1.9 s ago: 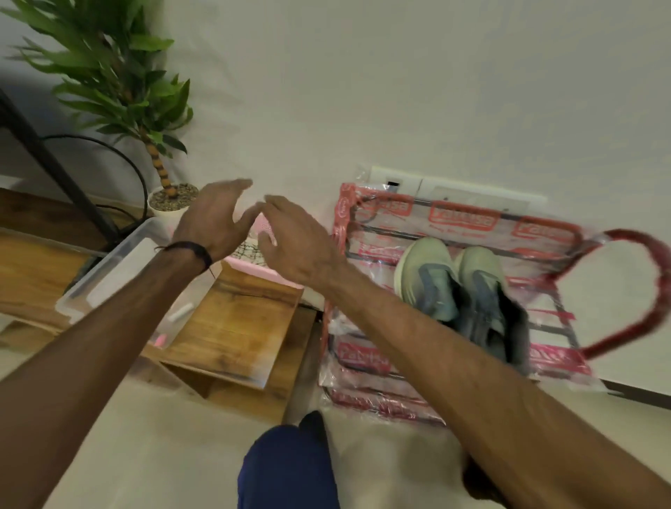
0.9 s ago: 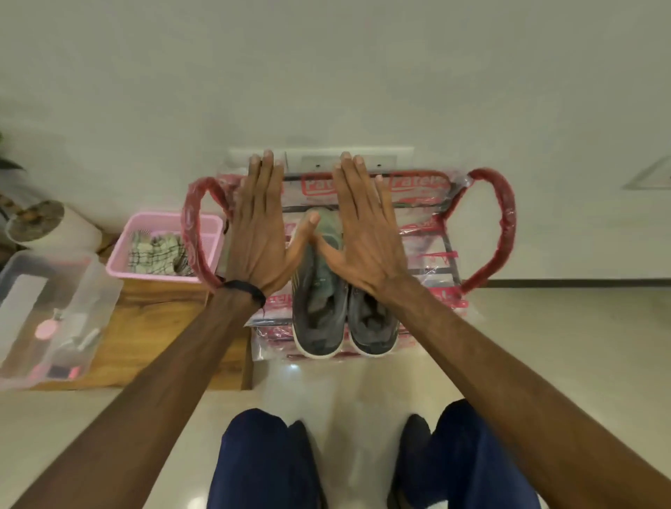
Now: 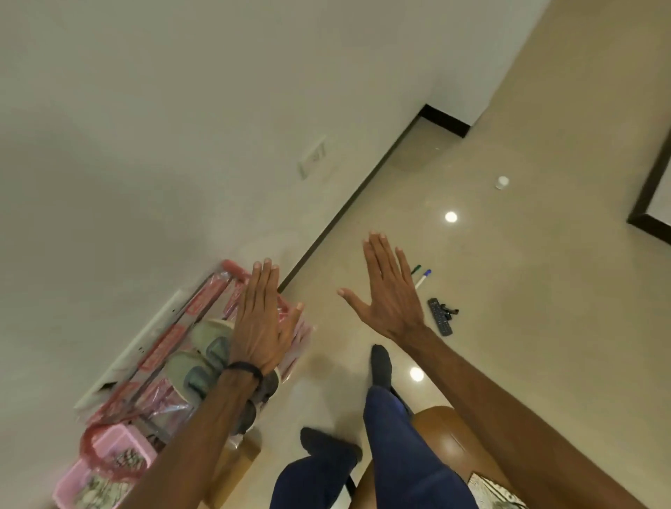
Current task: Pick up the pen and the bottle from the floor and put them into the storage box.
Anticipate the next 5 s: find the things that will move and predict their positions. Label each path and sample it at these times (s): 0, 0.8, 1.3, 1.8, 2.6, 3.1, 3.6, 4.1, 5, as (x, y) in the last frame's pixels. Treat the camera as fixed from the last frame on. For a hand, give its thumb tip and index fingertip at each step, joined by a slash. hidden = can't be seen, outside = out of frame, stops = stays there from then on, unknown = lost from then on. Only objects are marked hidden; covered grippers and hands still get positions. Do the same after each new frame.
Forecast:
dark blue-black pen: (386, 308) (386, 308) (386, 308) (386, 308) (383, 302) (393, 279) (390, 277) (386, 273) (386, 283)
white marker with blue cap: (423, 279) (423, 279) (423, 279) (423, 279) (423, 279) (423, 279) (411, 275) (390, 276) (390, 281)
teal-capped pen: (415, 270) (415, 270) (415, 270) (415, 270) (415, 270) (415, 270) (415, 270) (415, 270) (382, 281)
left hand: (299, 301)/(271, 266) (436, 242)/(426, 207) (419, 264)/(411, 243) (396, 300)/(391, 283) (386, 297)/(380, 290) (398, 274)/(398, 278) (396, 272)/(396, 275) (391, 269)/(392, 274) (394, 273)/(394, 280)
right hand: (343, 287)/(372, 240) (484, 252)/(525, 230) (436, 274)/(461, 263) (397, 311)/(406, 308) (385, 310)/(386, 311) (417, 281)/(418, 286) (407, 277)/(411, 279) (401, 271)/(400, 278) (387, 284)/(387, 284)

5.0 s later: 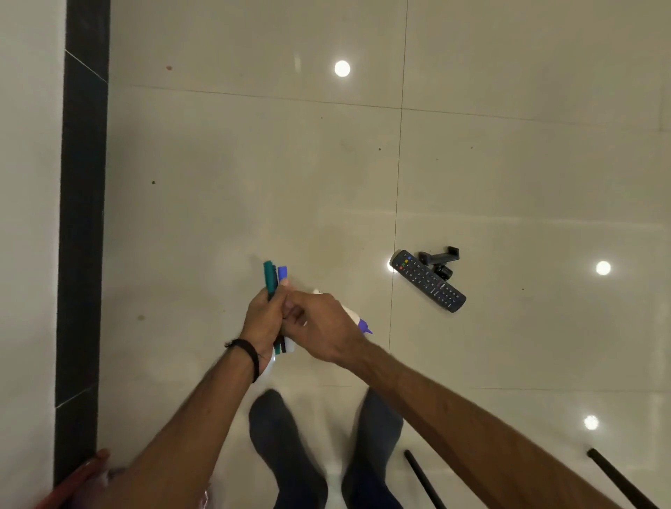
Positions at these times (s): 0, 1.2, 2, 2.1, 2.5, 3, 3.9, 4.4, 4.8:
white marker with blue cap: (286, 306) (252, 507) hidden hidden hidden hidden hidden hidden hidden
teal-capped pen: (274, 304) (248, 465) hidden hidden hidden hidden hidden hidden hidden
white glue bottle with orange label: (351, 317) (330, 401) hidden hidden hidden hidden hidden hidden hidden
left hand: (286, 279)/(296, 291) (235, 444)/(264, 435) unknown
right hand: (282, 322)/(286, 319) (312, 408)/(322, 355) unknown

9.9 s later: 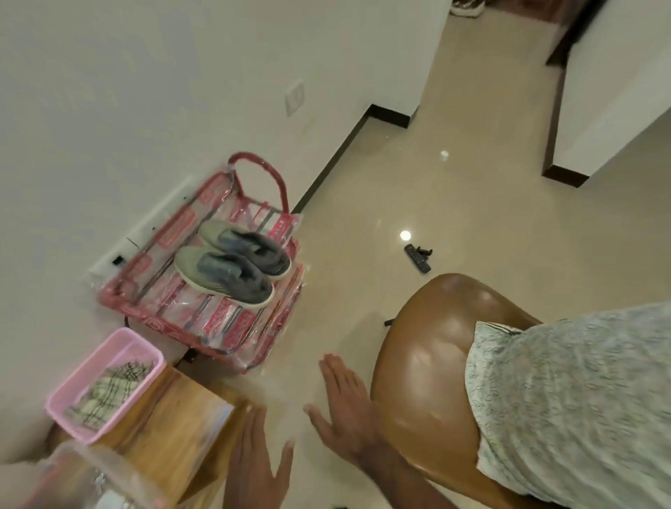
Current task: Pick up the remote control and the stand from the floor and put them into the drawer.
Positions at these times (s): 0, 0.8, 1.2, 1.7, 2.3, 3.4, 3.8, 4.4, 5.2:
black remote control: (417, 258) (417, 258) (417, 258) (417, 258) (417, 258) (412, 254) (403, 235) (388, 231) (421, 190)
black phone clamp stand: (425, 253) (425, 253) (425, 253) (425, 253) (425, 253) (425, 253) (425, 253) (425, 250) (451, 200)
left hand: (300, 424)/(272, 390) (372, 232)/(365, 189) (397, 170)/(396, 134) (441, 130)/(440, 106) (423, 204)/(425, 189) (410, 239)/(406, 233) (410, 230)/(409, 234) (397, 225)/(395, 230) (433, 182)/(430, 189)
right hand: (313, 399)/(328, 354) (422, 243)/(458, 218) (448, 192)/(486, 173) (472, 154)/(497, 148) (440, 223)/(455, 215) (413, 256)/(418, 251) (403, 231)/(407, 234) (421, 243)/(428, 256) (452, 201)/(451, 201)

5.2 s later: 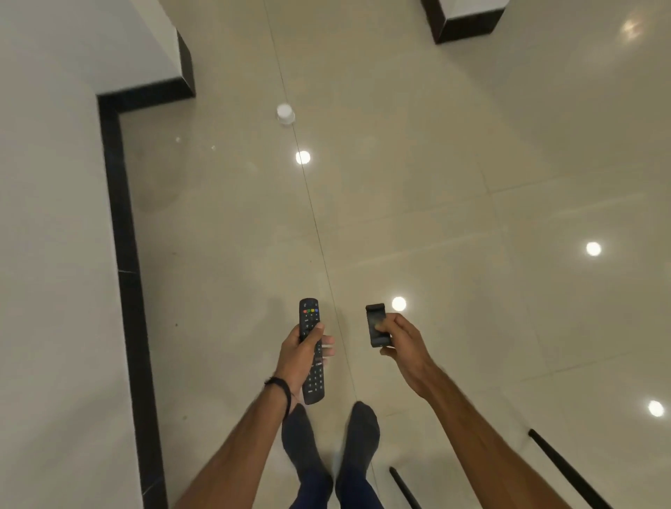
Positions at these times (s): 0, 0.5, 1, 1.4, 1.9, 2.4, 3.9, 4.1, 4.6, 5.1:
black remote control: (311, 351) outside hidden hidden hidden hidden hidden hidden hidden hidden
black phone clamp stand: (377, 325) (667, 449) hidden hidden hidden hidden hidden hidden hidden hidden
left hand: (324, 325)/(325, 327) (650, 412)/(577, 452) unknown
right hand: (382, 329)/(380, 330) outside/(637, 441) unknown

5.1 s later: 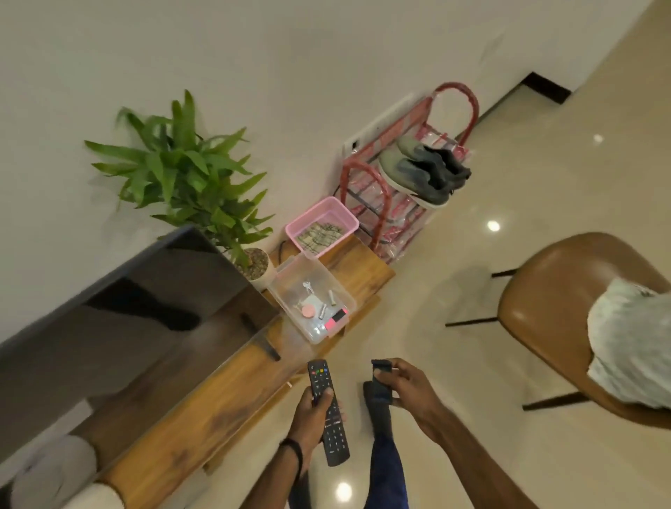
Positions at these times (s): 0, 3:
left hand: (328, 393)/(329, 392) (318, 365)/(305, 350)
right hand: (378, 377)/(374, 369) (311, 338)/(316, 330)

